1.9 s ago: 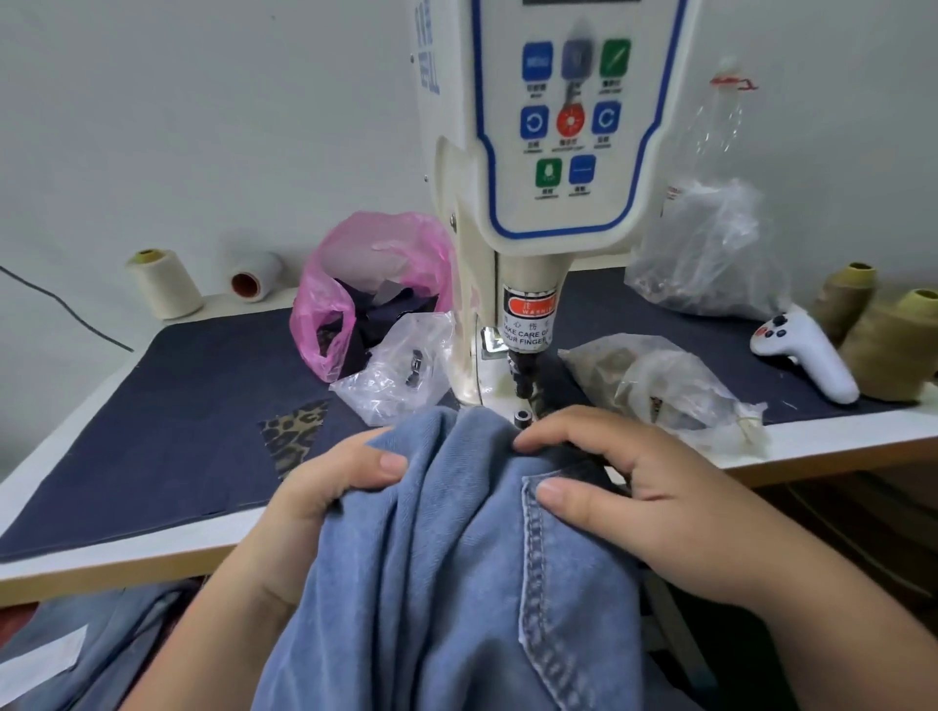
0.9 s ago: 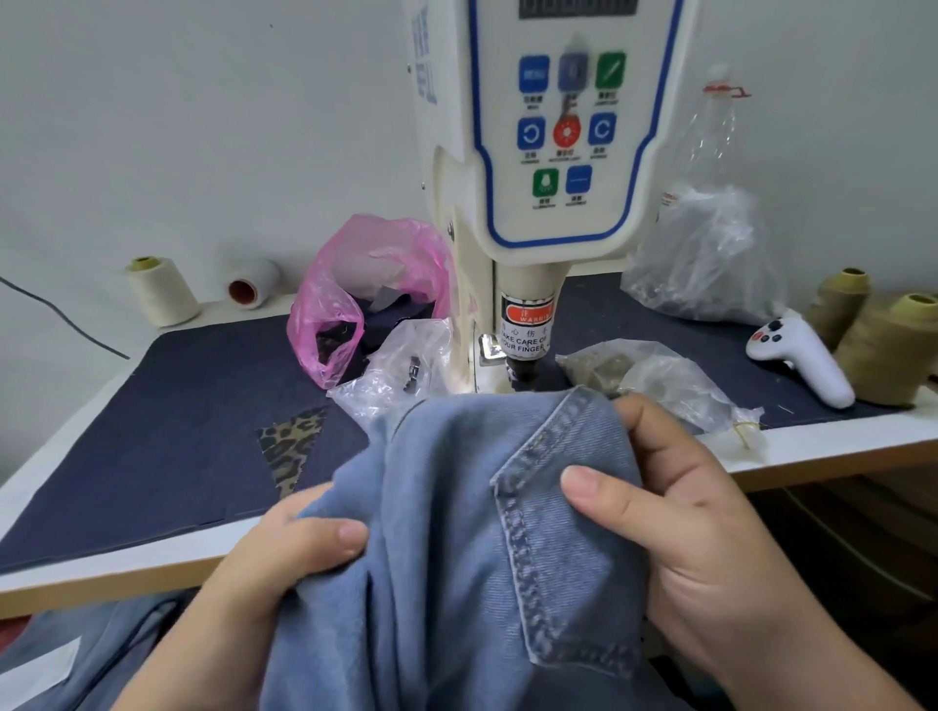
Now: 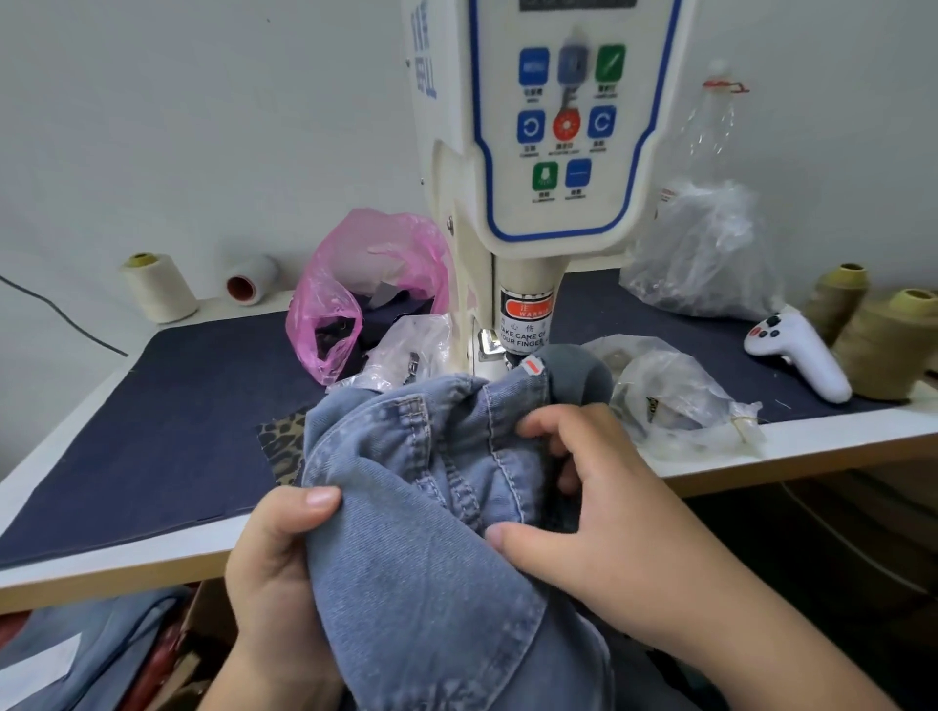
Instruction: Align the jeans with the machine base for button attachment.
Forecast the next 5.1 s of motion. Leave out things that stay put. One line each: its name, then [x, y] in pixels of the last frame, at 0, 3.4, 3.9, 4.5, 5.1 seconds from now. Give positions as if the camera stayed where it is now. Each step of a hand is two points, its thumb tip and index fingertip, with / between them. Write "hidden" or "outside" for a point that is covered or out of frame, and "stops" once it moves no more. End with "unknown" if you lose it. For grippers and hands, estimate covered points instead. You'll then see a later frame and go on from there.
light blue jeans: [447, 535] hidden [531, 577] [515, 534] [555, 595]

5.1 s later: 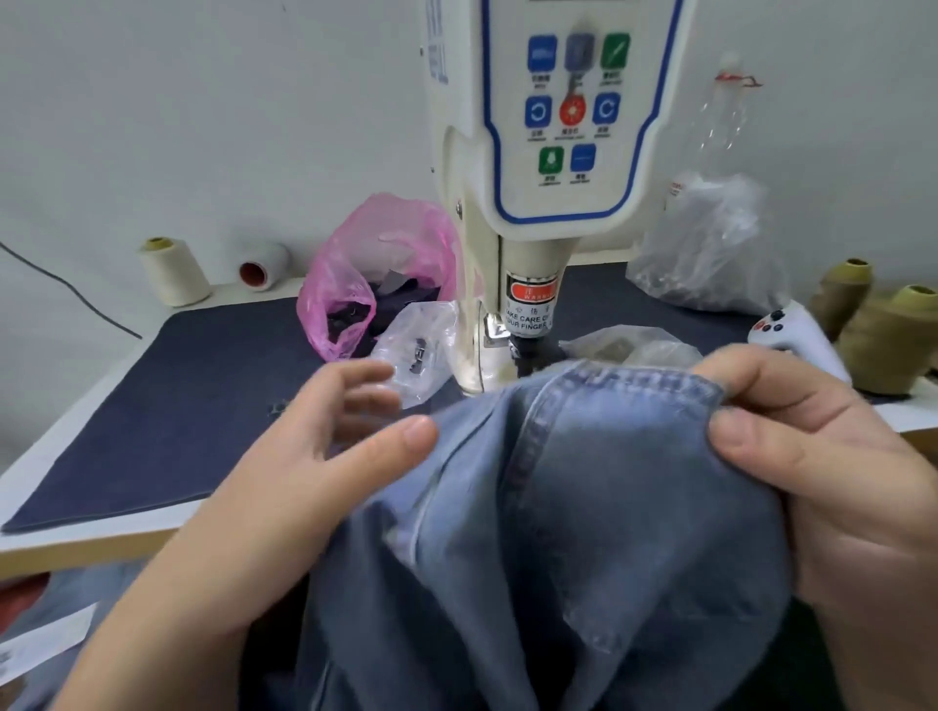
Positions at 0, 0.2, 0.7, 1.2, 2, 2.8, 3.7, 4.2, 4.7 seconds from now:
light blue jeans: [550, 542] [577, 613] [589, 568] [574, 593] [510, 542] [527, 549] [545, 503] [499, 526] [479, 495]
left hand: [435, 462]/[429, 382] [537, 473]/[557, 428] [561, 502]/[571, 504] [555, 561]/[567, 503] [468, 518]/[495, 418] [511, 501]/[509, 439] [459, 475]/[463, 419] unknown
right hand: [755, 428]/[694, 417] [605, 492]/[575, 516] [696, 479]/[676, 494] [650, 538]/[651, 554] [628, 403]/[612, 396] [587, 557]/[586, 585] [633, 513]/[635, 369] [539, 544]/[541, 473] [489, 598]/[461, 544]

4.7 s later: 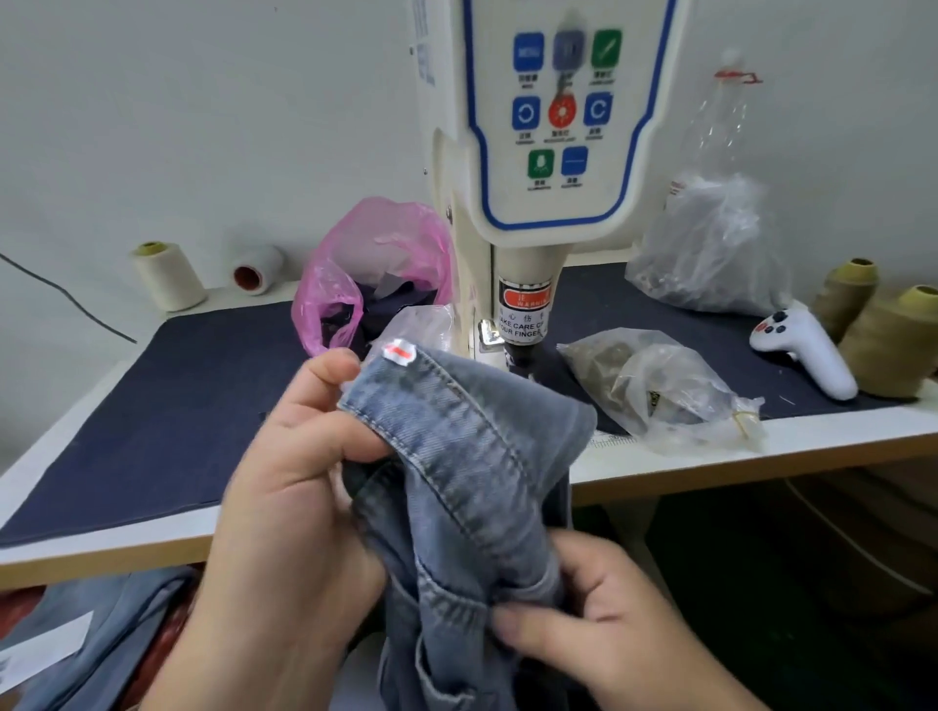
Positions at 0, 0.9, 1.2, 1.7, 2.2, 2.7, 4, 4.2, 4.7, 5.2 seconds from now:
light blue jeans: [469, 513] [514, 546] [501, 528] [506, 504] [494, 499] [495, 500] [503, 510] stops
left hand: [396, 475]/[392, 398] [510, 469]/[540, 438] [502, 437]/[521, 430] [506, 436]/[503, 432] [447, 459]/[493, 430] [488, 415]/[509, 404] stops
right hand: [481, 620]/[453, 562] [578, 461]/[530, 440] [561, 529]/[509, 470] [566, 419]/[528, 396] [542, 398]/[537, 379] [542, 386]/[543, 367] stops

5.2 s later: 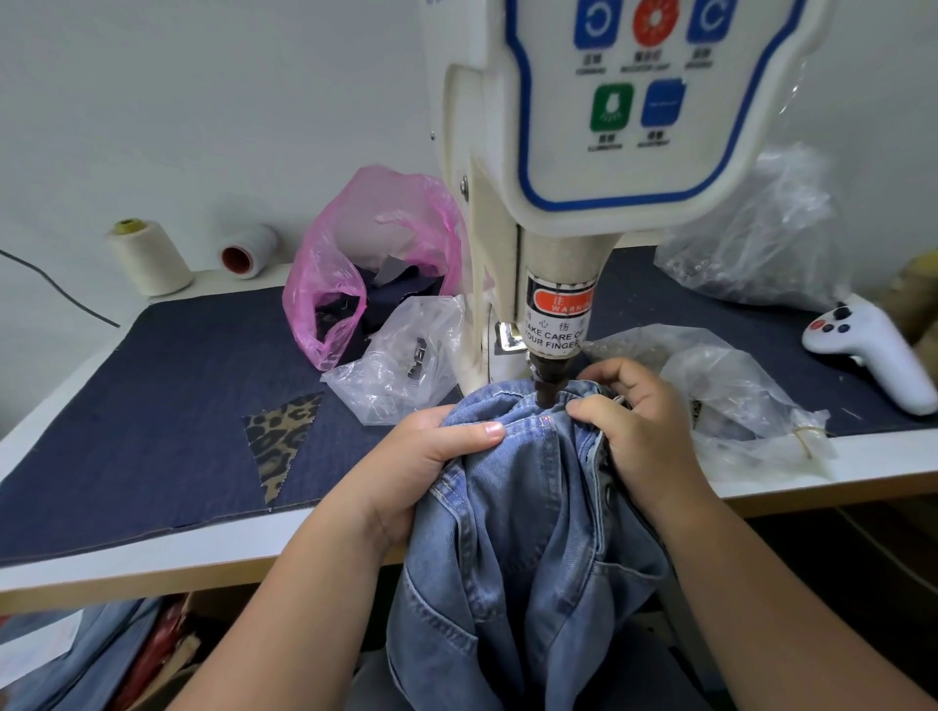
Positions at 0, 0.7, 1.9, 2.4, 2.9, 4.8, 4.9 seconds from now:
light blue jeans: [520, 550] [519, 552] [519, 556] [520, 555] [522, 550] hidden [181, 365]
left hand: [509, 435]/[527, 424] [507, 434]/[526, 425] [502, 433]/[522, 429] [498, 436]/[518, 431] [488, 442]/[509, 438] unknown
right hand: [572, 403]/[571, 380] [571, 405]/[570, 380] [569, 401]/[568, 380] [569, 401]/[566, 380] [570, 402]/[568, 382] [236, 439]/[264, 360] [327, 488]/[329, 459]

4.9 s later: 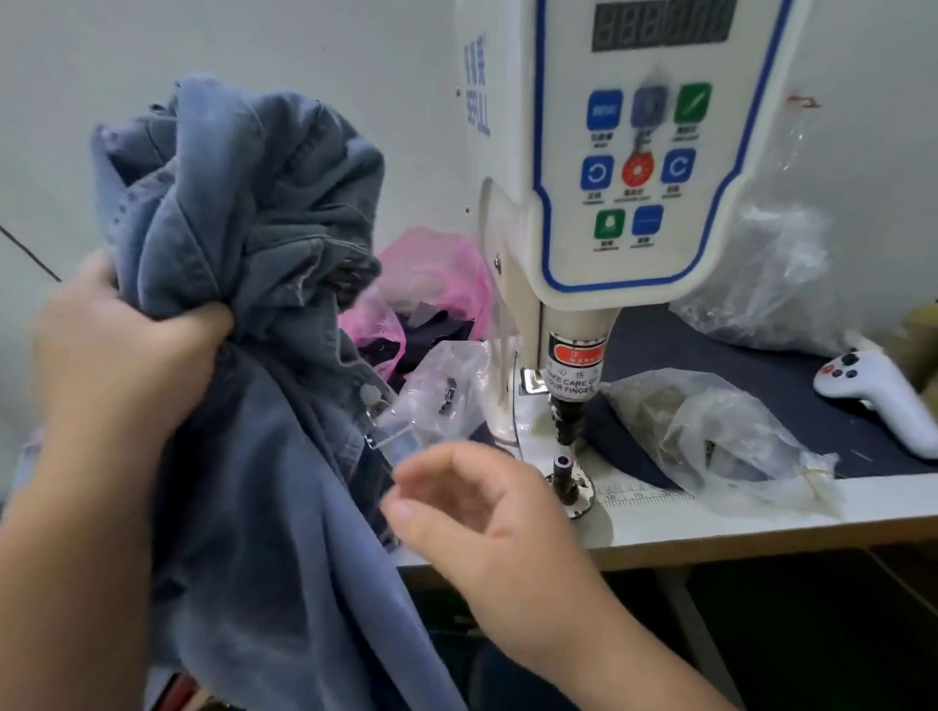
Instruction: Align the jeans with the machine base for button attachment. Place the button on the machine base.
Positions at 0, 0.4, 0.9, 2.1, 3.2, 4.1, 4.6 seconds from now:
light blue jeans: [256, 403] [289, 504] [258, 470] stops
small metal button tack: hidden hidden hidden hidden [510, 425] [561, 450] [563, 458]
left hand: [212, 301]/[185, 280] [301, 387]/[241, 345] [444, 395]/[448, 398] [429, 404]/[445, 399] [505, 424]/[514, 438] [561, 449]/[568, 461] [550, 454]/[572, 449]
right hand: [382, 508]/[385, 484] [669, 501]/[663, 493] [739, 458]/[724, 471] [703, 447]/[707, 458] [729, 435]/[730, 448] stops

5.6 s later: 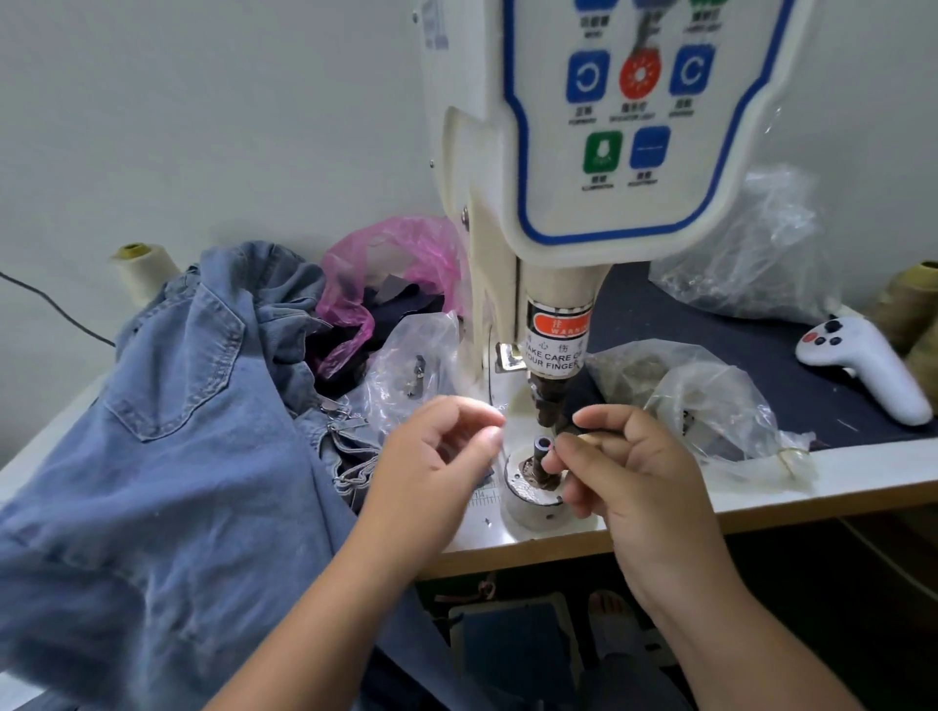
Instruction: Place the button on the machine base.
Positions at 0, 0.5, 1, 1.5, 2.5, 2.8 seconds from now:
left hand: [491, 430]/[505, 430] [547, 465]/[563, 461] [556, 439]/[561, 446] [562, 430]/[553, 430] [557, 439]/[558, 432] [545, 443]/[550, 435]
right hand: [555, 439]/[568, 420] [542, 459]/[559, 437] [569, 455]/[566, 433] [575, 441]/[581, 421] [578, 430]/[568, 421] [596, 437]/[578, 415]

